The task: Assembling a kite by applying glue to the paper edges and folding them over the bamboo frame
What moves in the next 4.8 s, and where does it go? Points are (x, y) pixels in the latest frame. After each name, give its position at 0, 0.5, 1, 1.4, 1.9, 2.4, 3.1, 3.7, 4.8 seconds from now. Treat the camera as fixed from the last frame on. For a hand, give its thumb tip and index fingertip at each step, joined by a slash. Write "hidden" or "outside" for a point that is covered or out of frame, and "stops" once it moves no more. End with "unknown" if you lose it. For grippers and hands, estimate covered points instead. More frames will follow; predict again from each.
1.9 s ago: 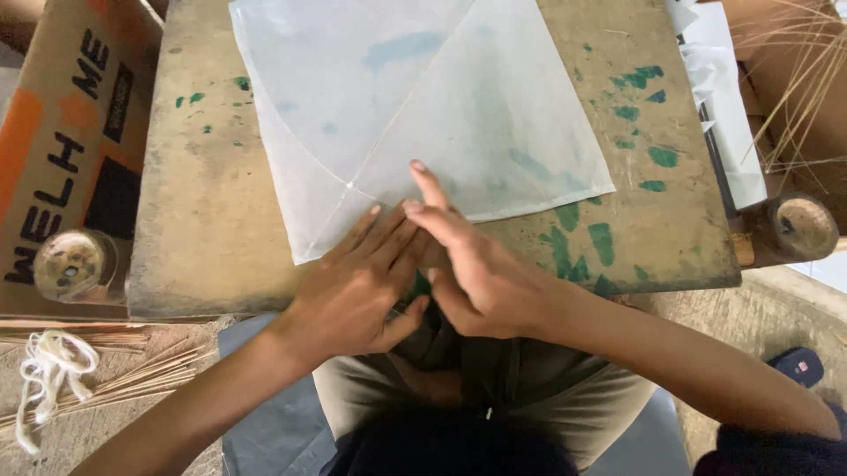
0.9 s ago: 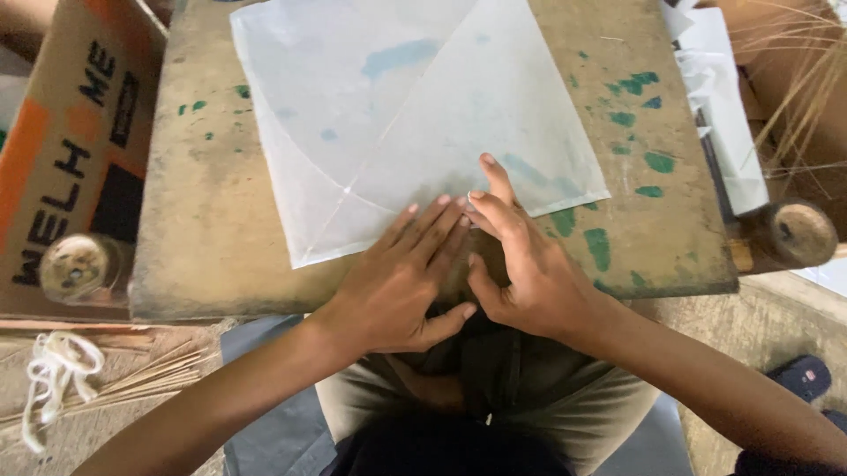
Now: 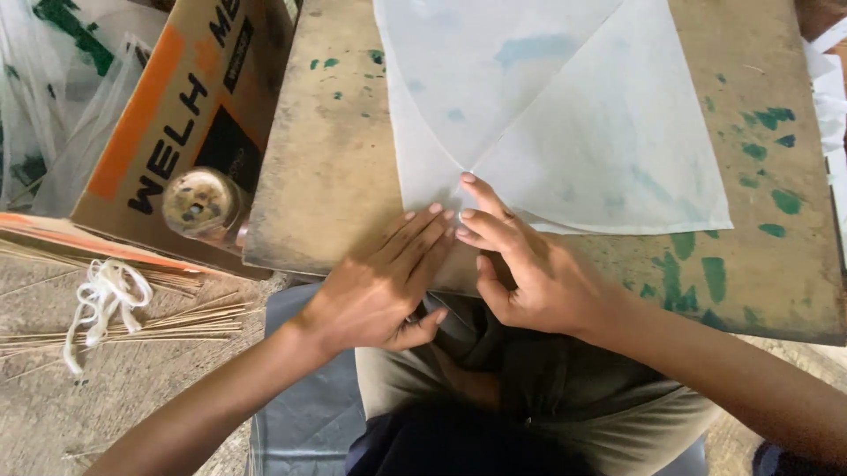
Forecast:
white paper kite with bamboo frame: (540, 90) (540, 90) (540, 90) (540, 90) (540, 90) (540, 90) (540, 90) (540, 90) (512, 111)
left hand: (454, 311)/(451, 231) (411, 316)/(417, 240) (408, 309)/(403, 248) (401, 308)/(402, 246) (409, 295)/(397, 258) (445, 275)/(422, 268) (592, 249)/(575, 233) (640, 244)/(604, 235) (589, 27)/(602, 1)
right hand: (481, 259)/(465, 218) (450, 250)/(427, 223) (444, 248)/(428, 220) (437, 250)/(422, 224) (452, 250)/(436, 221) (512, 246)/(496, 203) (658, 247)/(670, 200) (728, 222)/(764, 177) outside

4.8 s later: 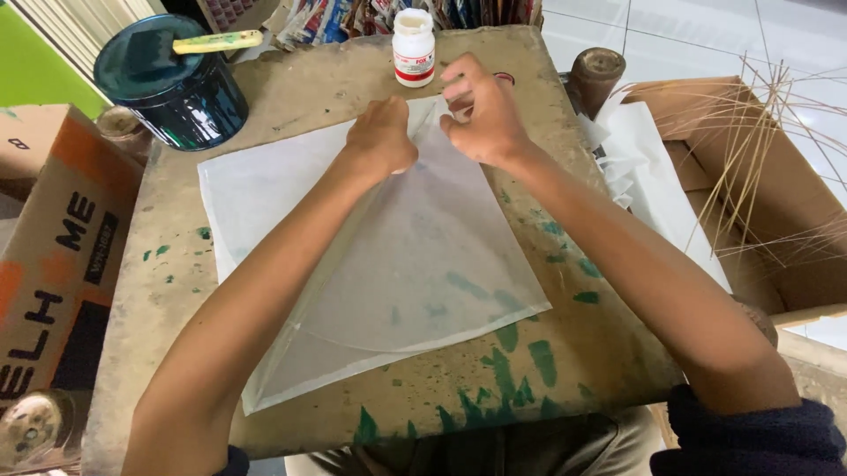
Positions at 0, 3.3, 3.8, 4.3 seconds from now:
white paper kite with bamboo frame: (357, 238) (279, 195) (324, 248) (357, 262)
right hand: (441, 116)/(445, 79) (526, 64)/(515, 9) (473, 137)/(474, 64) (470, 141)/(476, 78)

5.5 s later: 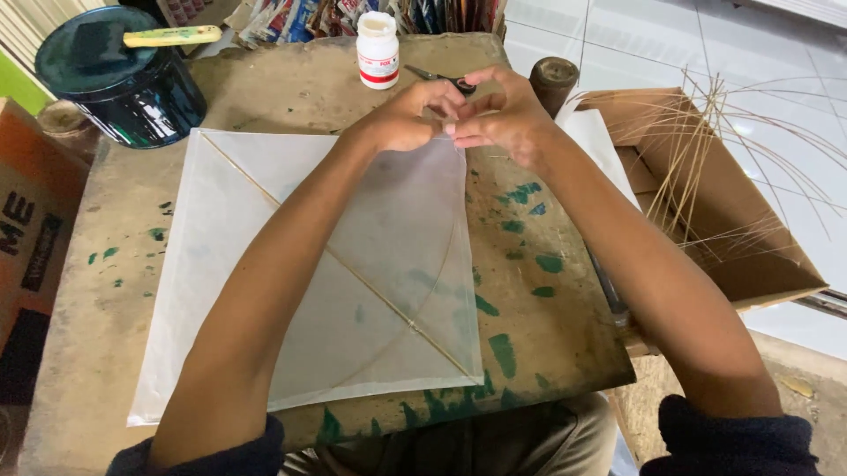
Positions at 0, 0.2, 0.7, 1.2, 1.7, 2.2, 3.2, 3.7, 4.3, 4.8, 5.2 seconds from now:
white glue bottle with red label: (379, 54) (379, 54) (379, 54) (377, 46) (382, 46) (389, 64) (397, 105) (395, 110) (395, 109) (372, 89) (382, 79)
left hand: (447, 129)/(467, 114) (461, 135)/(476, 120) (431, 120)/(440, 101) (393, 79)/(375, 75) (405, 66)/(374, 33) (386, 95)/(386, 27) (389, 129)/(402, 78) (386, 133)/(401, 84) (391, 132)/(401, 84) (380, 118)/(368, 64) (399, 103)/(373, 68)
right hand: (446, 132)/(461, 85) (453, 135)/(468, 89) (407, 185)/(425, 123) (426, 165)/(440, 114) (416, 123)/(452, 74) (410, 138)/(432, 93) (402, 152)/(425, 143) (399, 174)/(415, 155) (406, 185)/(404, 141) (438, 174)/(435, 118) (436, 153)/(446, 110)

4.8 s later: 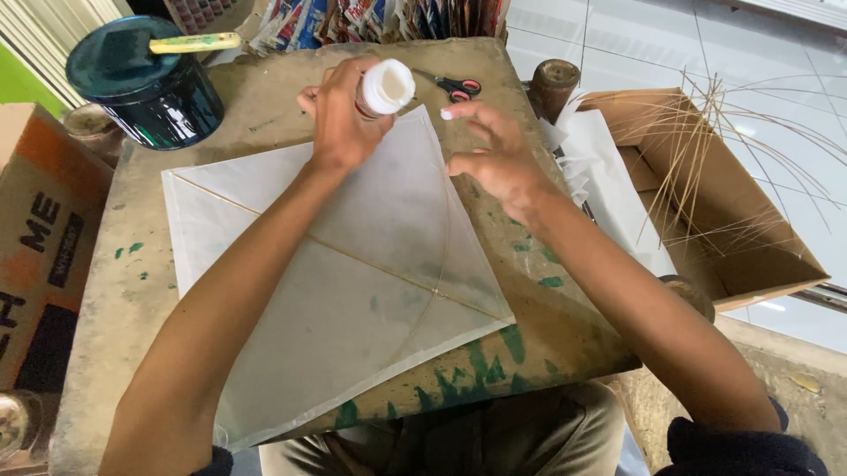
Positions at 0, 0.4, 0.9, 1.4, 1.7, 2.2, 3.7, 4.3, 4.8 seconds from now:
white paper kite with bamboo frame: (331, 254) (331, 254) (331, 253) (363, 241) (369, 237) (359, 237) stops
left hand: (390, 120)/(379, 67) (408, 105)/(382, 72) (403, 116)/(400, 103) (456, 159)/(463, 138) (466, 166)/(469, 139) (462, 170)/(462, 138) (458, 164)/(461, 132) (441, 157)/(456, 128) (435, 159)/(450, 126)
right hand: (447, 170)/(444, 117) (444, 152)/(454, 110) (434, 128)/(447, 80) (474, 129)/(491, 68) (476, 127)/(497, 70) (486, 118)/(490, 75) (501, 131)/(472, 111) (485, 136)/(459, 116) (483, 136)/(456, 114)

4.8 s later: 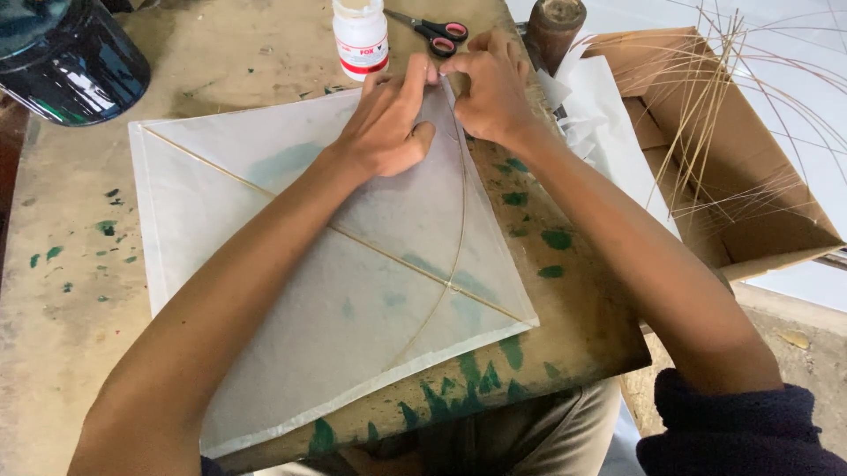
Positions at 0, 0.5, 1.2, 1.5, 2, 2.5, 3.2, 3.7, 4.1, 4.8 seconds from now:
white glue bottle with red label: (361, 36) (361, 36) (361, 36) (361, 36) (361, 36) (361, 36) (361, 36) (363, 24) (407, 30) (465, 46)
left hand: (413, 131)/(430, 89) (409, 133)/(425, 89) (412, 131)/(429, 98) (415, 126)/(431, 104) (416, 125)/(436, 108) (419, 124)/(438, 104) (405, 103)/(393, 66) (389, 66)/(350, 21) (419, 60)/outside (434, 74)/outside
right hand: (471, 97)/(437, 70) (474, 98)/(435, 80) (479, 115)/(443, 93) (476, 121)/(445, 98) (478, 136)/(450, 108) (485, 140)/(467, 138) (490, 102)/(475, 73) (453, 83)/(435, 38) (439, 95)/(433, 47) (450, 105)/(469, 92)

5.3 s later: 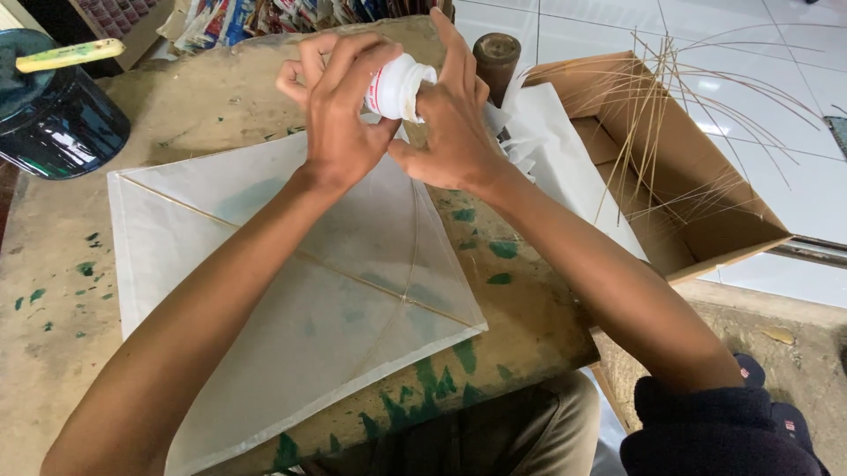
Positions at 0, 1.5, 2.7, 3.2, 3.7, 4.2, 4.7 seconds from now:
white glue bottle with red label: (397, 87) (317, 94) stops
left hand: (377, 108)/(400, 46) (364, 164)/(403, 142) (370, 170)/(406, 153) (377, 166)/(406, 152) (384, 167)/(406, 152) (383, 171)/(413, 161) (385, 189)/(417, 191)
right hand: (398, 143)/(397, 112) (457, 167)/(417, 156) (446, 170)/(413, 163) (455, 190)/(419, 176) (463, 209)/(427, 194) (470, 222)/(432, 203) (470, 235)/(436, 209)

